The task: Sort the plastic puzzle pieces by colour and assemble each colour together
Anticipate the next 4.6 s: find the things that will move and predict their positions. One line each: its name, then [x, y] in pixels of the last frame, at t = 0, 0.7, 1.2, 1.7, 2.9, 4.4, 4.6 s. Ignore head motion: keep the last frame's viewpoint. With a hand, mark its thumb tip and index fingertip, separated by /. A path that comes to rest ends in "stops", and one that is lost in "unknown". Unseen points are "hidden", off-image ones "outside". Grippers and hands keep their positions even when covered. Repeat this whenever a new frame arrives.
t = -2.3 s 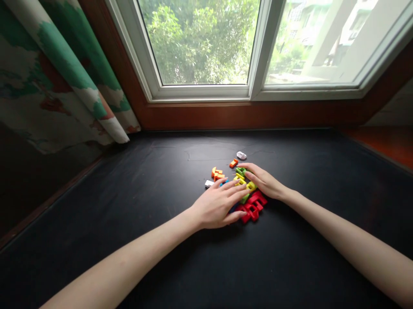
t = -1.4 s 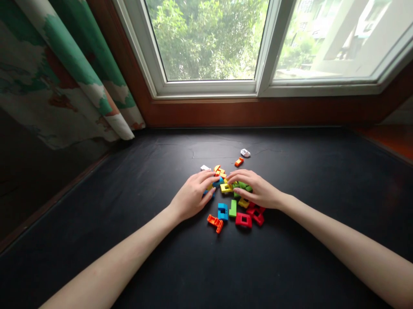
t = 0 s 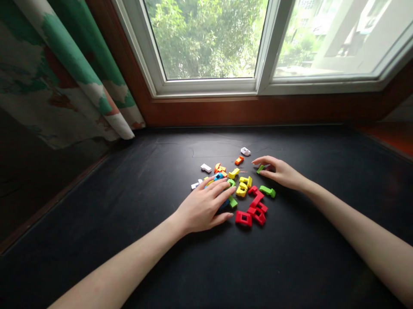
pile of colourful plastic puzzle pieces: [236, 189] [228, 189] [228, 191] [227, 187] [218, 181] [235, 183] [227, 184]
left hand: [232, 215]/[237, 190] [202, 180]/[204, 177] [205, 182]/[214, 180] [240, 241]/[251, 223] [231, 208]/[238, 205] [211, 194]/[219, 187] [198, 183]/[204, 174]
right hand: [259, 172]/[252, 165] [231, 181]/[228, 181] [231, 190]/[225, 186] [254, 195]/[249, 194] [250, 186]/[242, 181] [244, 166]/[239, 162] [242, 182]/[232, 176]

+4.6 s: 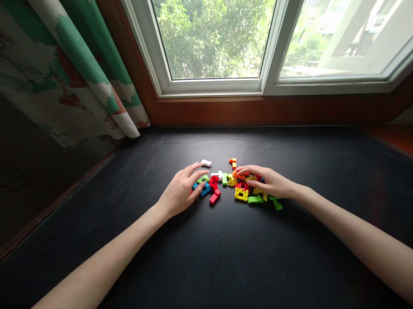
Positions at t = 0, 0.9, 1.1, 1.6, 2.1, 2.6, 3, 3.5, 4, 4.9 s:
pile of colourful plastic puzzle pieces: [232, 184] [238, 193] [237, 193] [233, 186] [224, 183] [211, 187] [201, 188] [198, 184] [203, 180] [170, 173]
left hand: [204, 182]/[209, 173] [225, 187]/[226, 183] [226, 185]/[228, 183] [233, 185]/[233, 183] [202, 185]/[202, 185] [186, 179]/[183, 186] [182, 185]/[188, 174] [185, 183]/[189, 177] [198, 172]/[201, 164] [167, 182]/[170, 170]
right hand: [247, 182]/[237, 177] [271, 189]/[263, 180] [268, 189]/[257, 178] [233, 162]/[225, 158] [237, 164]/[229, 161] [227, 177]/[222, 167] [205, 178]/[200, 165] [214, 212]/[212, 208] [216, 171]/[212, 167] [171, 160]/[170, 158]

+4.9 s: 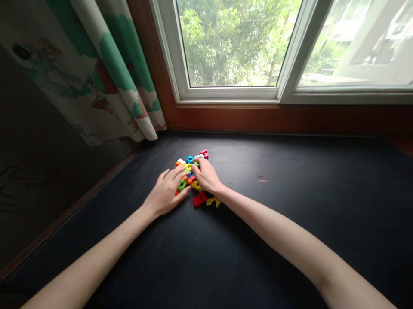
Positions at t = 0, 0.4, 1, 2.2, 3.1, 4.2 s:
pile of colourful plastic puzzle pieces: [192, 178] [177, 175] [176, 166] [199, 177] stops
left hand: [188, 186]/[190, 175] [228, 206]/[231, 186] [197, 176]/[203, 165] [240, 202]/[246, 189] stops
right hand: [192, 165]/[189, 162] [230, 153]/[225, 153] [308, 176]/[302, 175] [284, 205]/[275, 189] stops

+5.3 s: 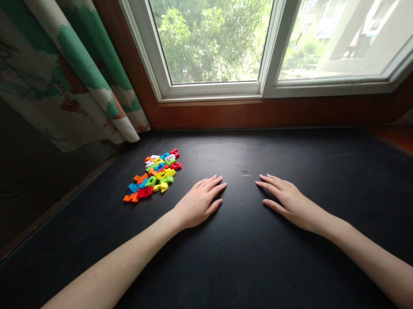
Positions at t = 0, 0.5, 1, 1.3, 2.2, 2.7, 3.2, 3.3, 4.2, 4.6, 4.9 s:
pile of colourful plastic puzzle pieces: [156, 175] [156, 175] [156, 175] [156, 175] [155, 175] [177, 181] [181, 180] [184, 180] [201, 178] [202, 177] [202, 172]
red puzzle piece with square hole: [145, 192] [145, 192] [145, 192] [145, 192] [145, 192] [164, 201] [169, 203] [169, 204] [182, 203] [184, 195] [190, 184]
left hand: [221, 200]/[227, 185] [220, 200]/[227, 185] [221, 201]/[227, 186] [180, 157]/[185, 150] [145, 149]/[153, 151] [175, 148]/[184, 154] [180, 141]/[185, 142] [184, 139]/[189, 142] [198, 213]/[199, 177] [199, 206]/[190, 169] [205, 195]/[195, 161]

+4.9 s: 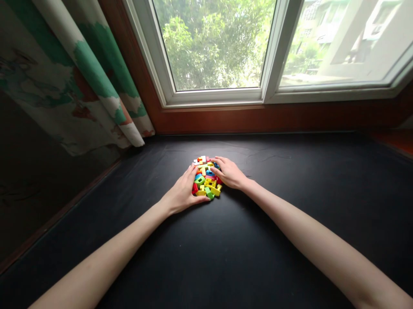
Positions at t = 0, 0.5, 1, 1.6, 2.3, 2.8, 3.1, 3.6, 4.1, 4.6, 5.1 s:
pile of colourful plastic puzzle pieces: [206, 178] [215, 170] [220, 166] [223, 164] stops
red puzzle piece with square hole: [195, 189] [206, 178] [208, 173] [207, 172] [207, 170] [207, 170] [205, 170] [203, 173] [213, 177] [231, 194] [234, 191]
left hand: [209, 199]/[199, 166] [219, 188]/[210, 158] [221, 181]/[209, 153] [228, 177]/[217, 156] [228, 204]/[236, 198] [212, 184]/[214, 176] [206, 178]/[203, 168] [205, 177]/[202, 173] [214, 180]/[214, 178] [230, 191]/[229, 192] [233, 193]/[228, 193]
right hand: [210, 168]/[210, 161] [220, 161]/[219, 156] [233, 161]/[232, 153] [237, 188]/[228, 177] [250, 180]/[244, 180] [247, 183]/[242, 184] [247, 184]/[241, 184] [247, 184]/[241, 184] [246, 183]/[239, 182] [235, 197]/[233, 191] [236, 193]/[235, 187]

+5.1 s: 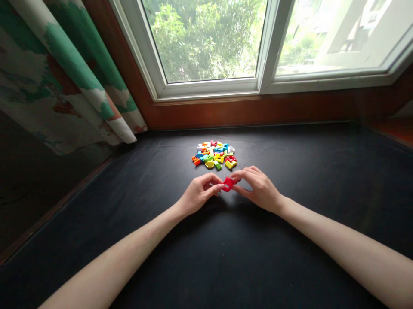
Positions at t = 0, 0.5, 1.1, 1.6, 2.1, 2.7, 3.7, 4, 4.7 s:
left hand: [228, 186]/[224, 187] [230, 190]/[224, 191] [227, 188]/[224, 189] [224, 189]/[225, 173] [225, 193]/[223, 186] [223, 187]/[219, 182] [221, 186]/[223, 179] [221, 187]/[224, 179] [222, 186]/[226, 178]

